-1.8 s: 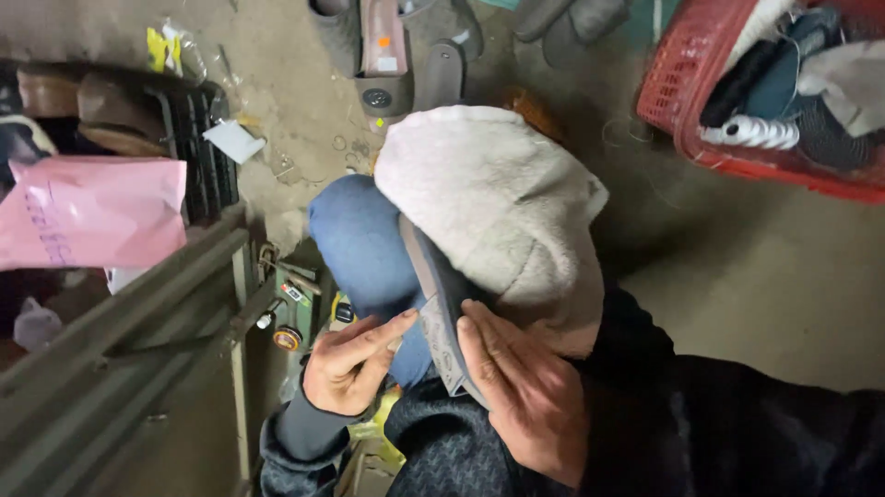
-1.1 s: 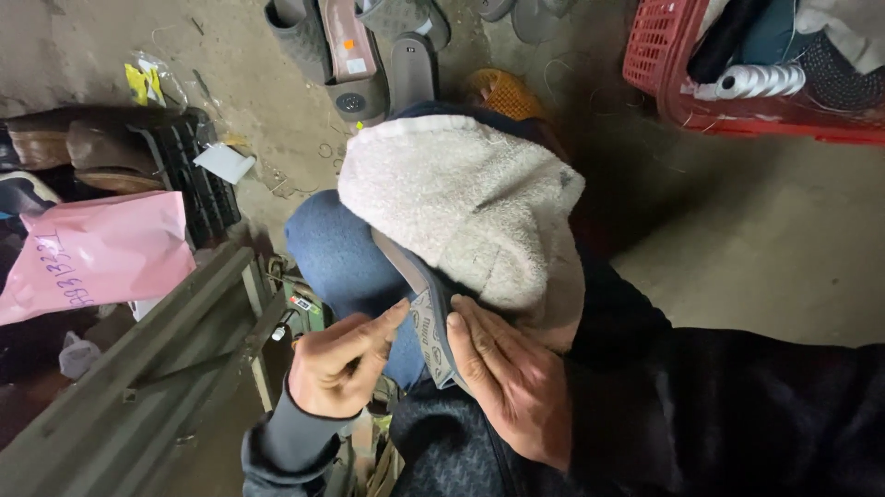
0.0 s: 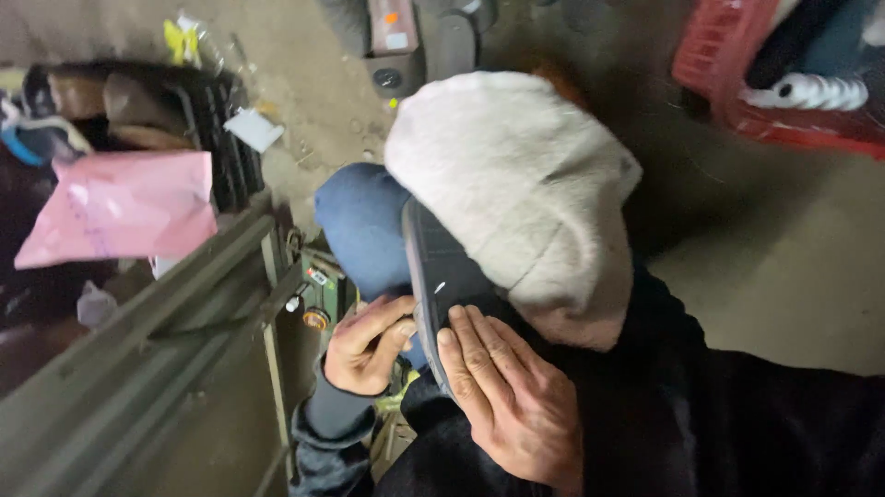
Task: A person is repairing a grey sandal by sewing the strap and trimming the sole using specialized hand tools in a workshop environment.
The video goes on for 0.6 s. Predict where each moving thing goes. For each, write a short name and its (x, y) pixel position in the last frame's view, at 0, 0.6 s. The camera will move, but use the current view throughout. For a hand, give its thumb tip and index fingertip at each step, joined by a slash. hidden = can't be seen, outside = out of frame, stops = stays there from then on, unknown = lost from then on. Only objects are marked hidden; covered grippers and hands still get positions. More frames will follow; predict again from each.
grey slide sandal with patterned strap: (445, 297) (368, 386)
wooden-handled sewing awl: (401, 318) (353, 400)
left hand: (410, 324)/(420, 301) (360, 397)/(372, 370)
right hand: (457, 369)/(442, 333) outside/(379, 458)

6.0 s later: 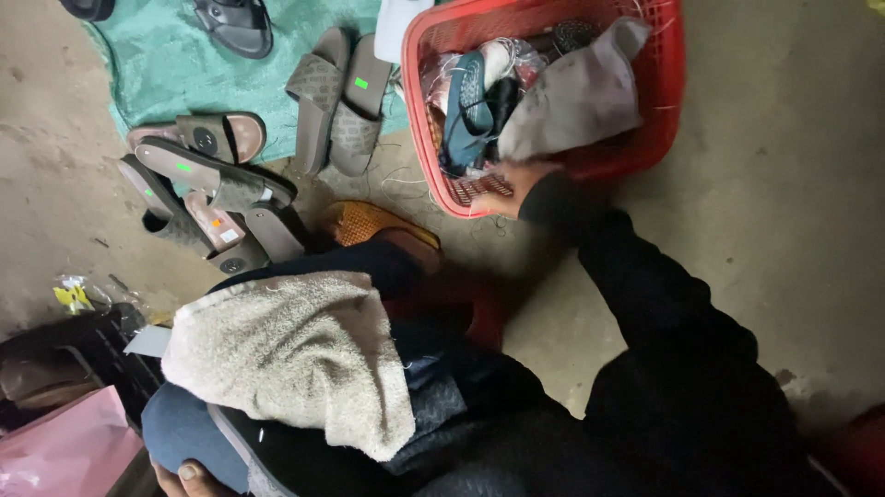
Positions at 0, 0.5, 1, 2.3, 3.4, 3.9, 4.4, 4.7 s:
red plastic basket: (545, 97) (550, 163) (548, 179) stops
dark thread spool: (503, 105) (503, 105) (503, 105) (537, 163) hidden hidden hidden (495, 239)
length of dark sewing thread: hidden hidden hidden hidden outside outside (229, 486) outside
light grey cloth: (578, 99) (578, 99) (560, 180) (536, 219) stops
right hand: (474, 202)/(492, 172) (523, 292)/(527, 257) (516, 143)/(523, 141) (557, 173)/(542, 157) outside unknown

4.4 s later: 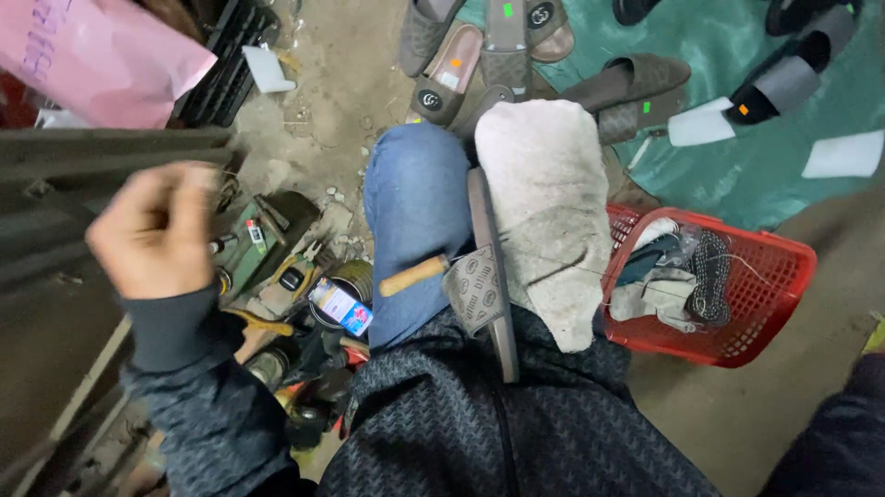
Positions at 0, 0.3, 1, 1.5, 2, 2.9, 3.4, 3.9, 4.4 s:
grey slide sandal with patterned strap: (487, 277) (487, 277) (487, 277) (487, 277) (487, 277) (560, 273) (612, 291) (546, 266) (548, 270)
dark thread spool: hidden (689, 283) hidden hidden (661, 275) stops
length of dark sewing thread: (512, 248) (521, 255) (509, 254) (535, 251) (541, 279) (609, 286) (659, 291) (515, 230) (517, 226)
left hand: (213, 173)/(220, 177) (356, 229)/(364, 221) (409, 293)/(418, 284) (436, 315)/(448, 316) (377, 290)/(378, 288) (569, 269)/(576, 243) (640, 295)/(641, 287) (499, 227)/(504, 225) (501, 221)/(499, 235)

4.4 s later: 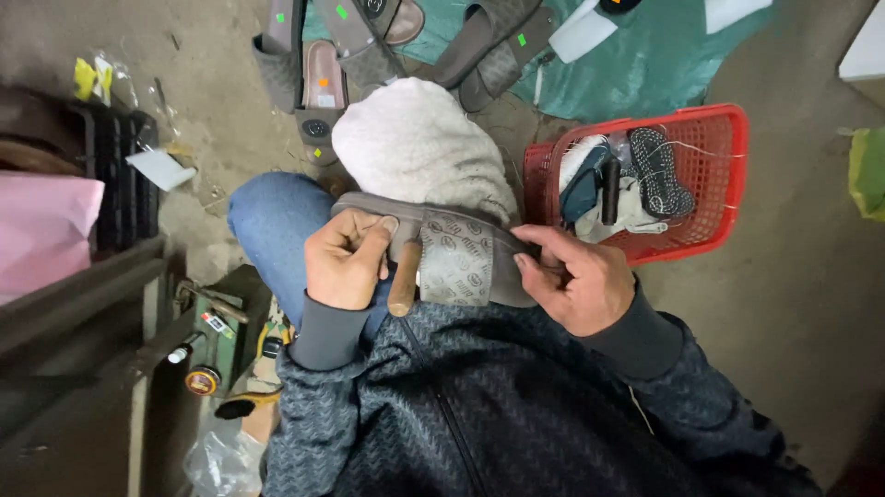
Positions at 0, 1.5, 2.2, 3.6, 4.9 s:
grey slide sandal with patterned strap: (442, 251) (473, 265) (466, 269) (394, 303) (368, 267)
wooden-handled sewing awl: (407, 273) (407, 273) (407, 273) (340, 308) (321, 287)
length of dark sewing thread: (401, 221) (457, 238) (441, 238) (415, 263) hidden
left hand: (384, 223)/(388, 237) (433, 252)/(432, 238) (400, 229)/(408, 223) (349, 301)/(360, 284) (365, 285)/(327, 297)
right hand: (529, 254)/(517, 237) (481, 251)/(458, 197) (490, 242)/(469, 243) (424, 274)/(408, 269) (410, 241)/(341, 249)

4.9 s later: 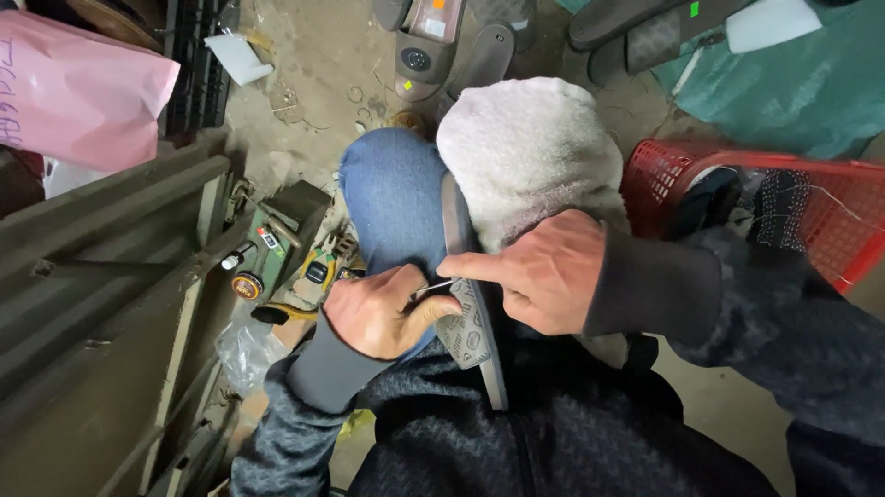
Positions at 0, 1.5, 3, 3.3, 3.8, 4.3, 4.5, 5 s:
grey slide sandal with patterned strap: (467, 294) (481, 302) (498, 323) (507, 313) (567, 238) stops
wooden-handled sewing awl: (409, 295) (365, 463) outside outside (431, 342) (521, 276) stops
left hand: (456, 308)/(410, 302) (423, 436)/(414, 426) outside/(380, 483) (341, 463)/(343, 458) (434, 349)/(438, 307) (521, 297)/(551, 261) (524, 292)/(553, 256) (531, 293)/(556, 256)
right hand: (521, 279)/(441, 263) (502, 389)/(517, 304) (519, 394)/(536, 331) (553, 364)/(551, 341) (679, 229)/(644, 203) (684, 223)/(645, 201) (679, 221)/(646, 199) (679, 229)/(649, 203)

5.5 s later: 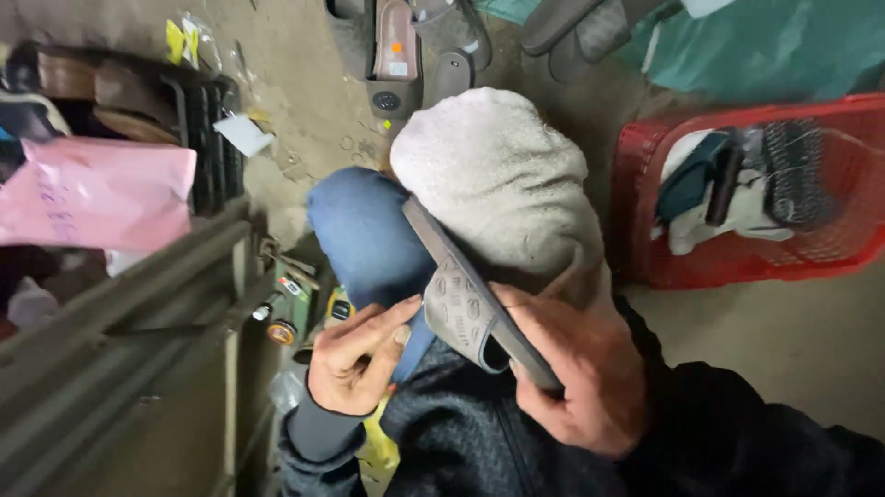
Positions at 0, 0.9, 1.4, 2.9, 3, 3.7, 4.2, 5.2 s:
grey slide sandal with patterned strap: (473, 297) (469, 279) (454, 287) (432, 291) (436, 290) (448, 287) (447, 293) (447, 309)
wooden-handled sewing awl: (391, 338) (401, 299) (386, 306) (384, 327) (368, 334) (390, 300) (389, 313) (402, 317)
length of dark sewing thread: (451, 263) (451, 263) (451, 263) (451, 263) hidden hidden hidden (461, 327)
left hand: (402, 334)/(414, 301) (415, 308)/(425, 276) (395, 314)/(406, 292) (409, 329)/(394, 326) (384, 342)/(390, 312) (392, 308)/(410, 287) (398, 324)/(408, 299) (421, 329)/(415, 313)
right hand: (530, 355)/(499, 289) (499, 308)/(491, 273) (479, 334)/(466, 296) (460, 340)/(443, 307) (467, 332)/(447, 304) (479, 332)/(467, 296) (464, 376)/(457, 310) (492, 329)/(478, 331)

